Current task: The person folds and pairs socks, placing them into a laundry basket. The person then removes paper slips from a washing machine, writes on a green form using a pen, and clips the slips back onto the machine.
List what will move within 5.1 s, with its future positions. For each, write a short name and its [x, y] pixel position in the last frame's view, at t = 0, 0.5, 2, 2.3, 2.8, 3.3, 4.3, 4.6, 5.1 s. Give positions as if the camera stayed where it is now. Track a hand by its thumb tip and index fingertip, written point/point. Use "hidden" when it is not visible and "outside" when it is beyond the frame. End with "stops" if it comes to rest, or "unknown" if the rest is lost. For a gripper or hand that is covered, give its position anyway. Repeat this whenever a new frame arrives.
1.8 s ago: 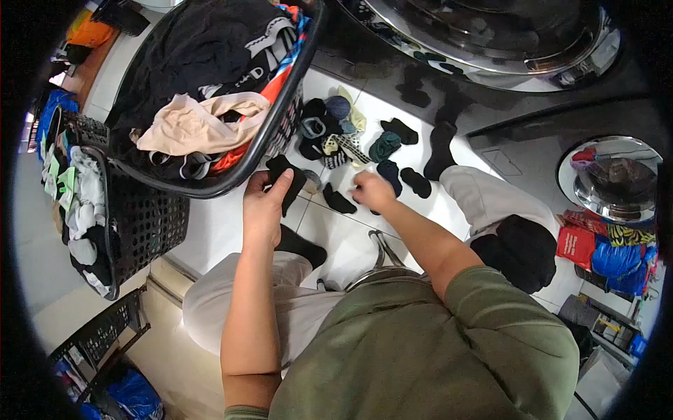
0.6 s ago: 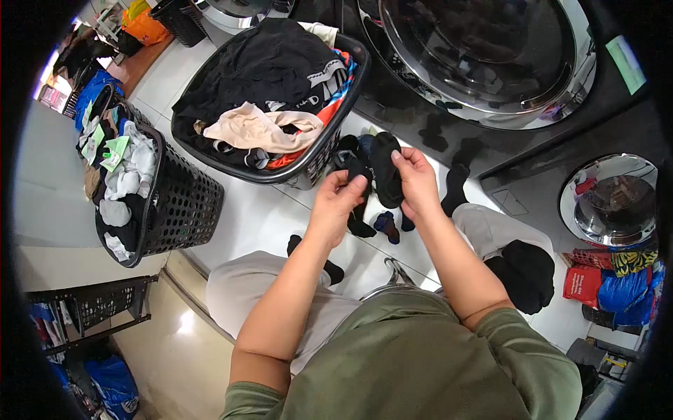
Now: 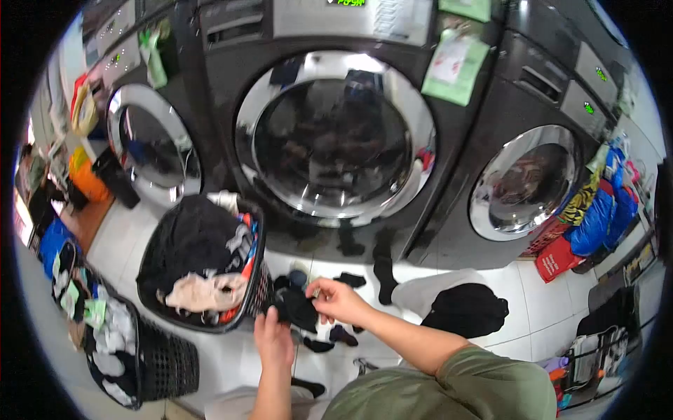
black ankle sock: [290, 309] [312, 328] [373, 377] [366, 374] [380, 368] [346, 353] [361, 373] [361, 373] [347, 356]
black ankle sock: [299, 309] [318, 329] [378, 377] [370, 373] [383, 367] [348, 353] [364, 373] [363, 374] [349, 356]
left hand: [271, 310]/[273, 303] [332, 339]/[313, 323] [374, 375]/[367, 368] [359, 361]/[354, 369] [378, 368]/[375, 356] [342, 341]/[343, 338] [361, 359]/[363, 357] [367, 379]/[364, 361] [348, 372]/[349, 351]
right hand: [315, 305]/[311, 300] [324, 324]/[316, 313] [387, 388]/[388, 373] [375, 380]/[384, 368] [360, 304]/[354, 294] outside outside outside outside

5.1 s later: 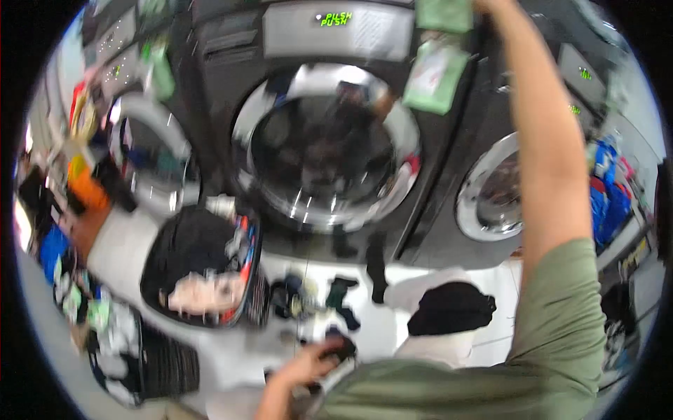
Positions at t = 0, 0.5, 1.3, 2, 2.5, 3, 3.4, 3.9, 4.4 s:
black ankle sock: [339, 350] [173, 317] [164, 312] [162, 298] [200, 294] stops
black ankle sock: [341, 350] [173, 317] [164, 312] [162, 298] [200, 294] stops
yellow and black patterned socks: [305, 309] [305, 309] [305, 303] [192, 202] [202, 244] stops
light blue and black socks: [278, 298] [278, 298] [278, 298] [278, 298] [278, 298] [298, 278] [211, 248] [214, 271] [214, 271]
pale yellow and polka-dot socks: [304, 287] [304, 287] [304, 287] [304, 287] [304, 287] [304, 287] [304, 287] [316, 297] [199, 239]
left hand: [340, 365]/[341, 345] [169, 317]/[148, 310] [158, 312]/[148, 318] [162, 307]/[142, 291] [216, 296]/[192, 288] [195, 284]/[189, 278] [193, 284]/[181, 275] [186, 291]/[183, 283] [173, 298]/[164, 294]
right hand: outside [308, 279]/[316, 269] [298, 316]/[305, 296] [184, 210]/[182, 194] [294, 280]/[298, 278] [302, 276]/[300, 273] [227, 243]/[228, 228] [313, 296]/[311, 288] [199, 235]/[193, 222]

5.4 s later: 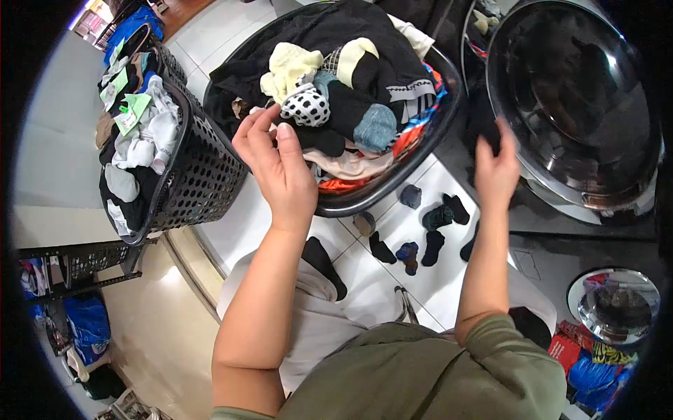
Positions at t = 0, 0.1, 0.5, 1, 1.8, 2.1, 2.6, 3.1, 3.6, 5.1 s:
long black socks: [484, 121] [512, 86] [326, 29] [269, 204] [339, 208] [330, 195] [336, 194] [320, 193] [323, 192] [338, 200]
slate blue rolled socks: [410, 196] [410, 196] [410, 196] [410, 196] [424, 94] [400, 84] stops
dark green socks: [437, 217] [437, 217] [437, 217] [437, 217] [437, 217] [436, 218] [504, 98] [346, 56] stops
navy sock: [432, 248] [432, 248] [432, 248] [432, 248] [432, 248] [432, 248] [432, 248] [432, 248] [439, 224] hidden
blue and brown socks: [408, 256] [408, 256] [408, 256] [408, 256] [408, 256] [408, 256] [408, 256] [408, 256] [408, 256] [412, 51]
left hand: [282, 127]/[278, 108] [285, 128]/[282, 109] [302, 127]/[261, 107] [186, 164]/[211, 124] [310, 157]/[316, 148] [286, 167]/[299, 143] [291, 165]/[304, 145] [272, 166]/[289, 145] [276, 164]/[287, 143] [295, 158]/[304, 142]
right hand: [483, 140]/[500, 117] [501, 101]/[517, 73] [365, 40]/[356, 10] [450, 137]/[452, 145] [448, 101]/[459, 62] [445, 205]/[441, 196] [498, 96]/[509, 79] [463, 181]/[470, 188] [439, 217]/[456, 209] [441, 67]/[454, 58]

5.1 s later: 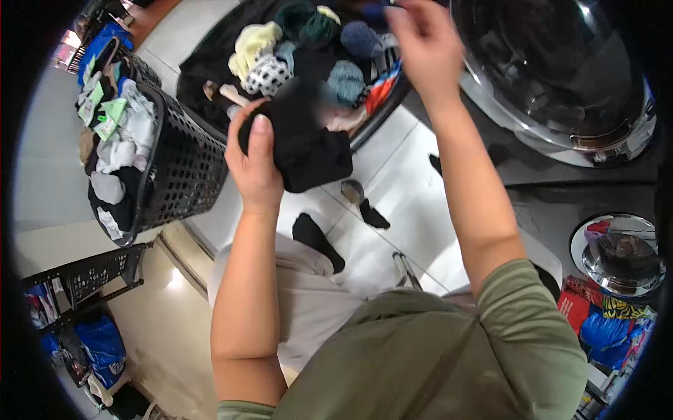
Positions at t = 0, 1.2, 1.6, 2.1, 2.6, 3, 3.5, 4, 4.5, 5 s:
long black socks: [303, 147] [298, 143] [297, 136] [373, 267] [377, 233] [353, 216] [357, 327] [369, 295] [383, 220] [393, 217]
blue and brown socks: [370, 9] [348, 4] stops
short black sock: [372, 215] outside [469, 46] [441, 232] [486, 191] [467, 249] [465, 318] [456, 251] [416, 155] [418, 178]
short black sock: [436, 164] [436, 164] [436, 164] [436, 164] [436, 164] [436, 164] [436, 164] [436, 164] [438, 162] [455, 185]
left hand: [259, 116]/[268, 104] [269, 118]/[275, 106] [253, 114]/[257, 102] [418, 228]/[413, 218] [425, 233]/[428, 220] [432, 247]/[434, 232] [395, 314]/[413, 311] [422, 229]/[422, 240] [385, 165]/[390, 165] [410, 161]/[415, 157]
right hand: [394, 13]/[406, 3] outside [462, 48]/[476, 42] [444, 229]/[446, 225] [484, 218]/[487, 213] [471, 243]/[475, 233] [482, 313]/[458, 291] [474, 208]/[451, 208] [442, 164]/[438, 156] [463, 167]/[458, 168]

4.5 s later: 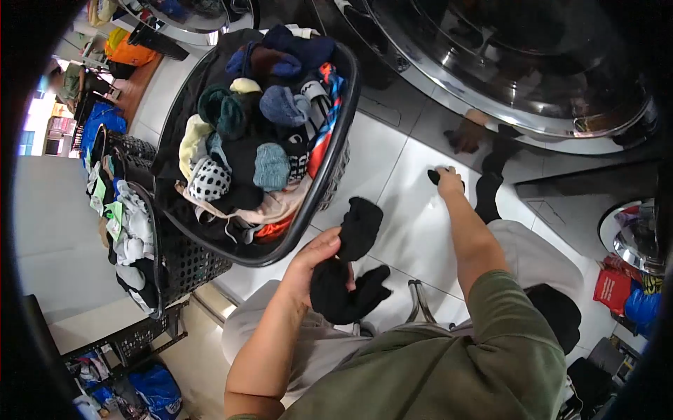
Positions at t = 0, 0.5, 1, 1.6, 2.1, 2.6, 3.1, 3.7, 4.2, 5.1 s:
long black socks: [345, 294] [354, 290] outside outside outside outside outside [357, 349] [330, 330] [351, 321]
short black sock: [360, 228] [356, 248] [362, 391] [411, 379] [379, 419] outside outside [368, 325] [310, 301] [338, 291]
short black sock: [437, 177] [426, 243] [406, 389] [423, 381] outside outside outside [373, 347] [315, 324] [340, 312]
left hand: [336, 240]/[350, 231] [354, 237]/[367, 222] [350, 403]/[376, 389] [398, 415]/[410, 403] outside outside outside [332, 324]/[354, 315] [281, 309]/[281, 292] [320, 292]/[315, 281]
right hand: [441, 179]/[437, 170] [430, 216]/[426, 217] [468, 334]/[450, 335] [445, 333]/[435, 330] [409, 400]/[405, 390] outside outside [364, 401]/[358, 389] [378, 377]/[373, 355] unknown

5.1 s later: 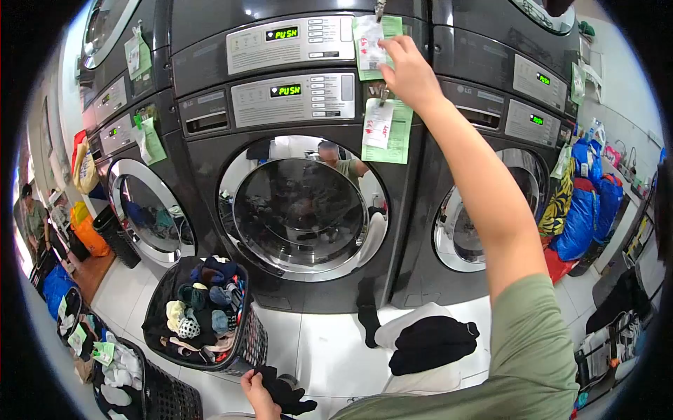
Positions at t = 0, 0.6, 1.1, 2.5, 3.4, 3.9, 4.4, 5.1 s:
long black socks: [284, 395] [285, 391] [282, 394] [284, 396] [283, 396] [283, 395] [285, 395] [311, 379]
white paper slip: [369, 44] [369, 45] [372, 29] [378, 22] [378, 22] [378, 24] [375, 59] hidden
left hand: [257, 375]/[253, 371] [258, 371]/[254, 368] [256, 375]/[251, 370] [260, 374]/[255, 370] [261, 374]/[256, 370] [260, 373]/[257, 369] [250, 370]/[254, 363] [278, 373]/[272, 365]
right hand: [380, 66]/[382, 42] [375, 63]/[372, 39] [387, 40]/[389, 35] [382, 18]/[384, 12] [382, 19]/[384, 9] [384, 21]/[384, 11] [387, 78]/[382, 62] [324, 387]/[317, 372]

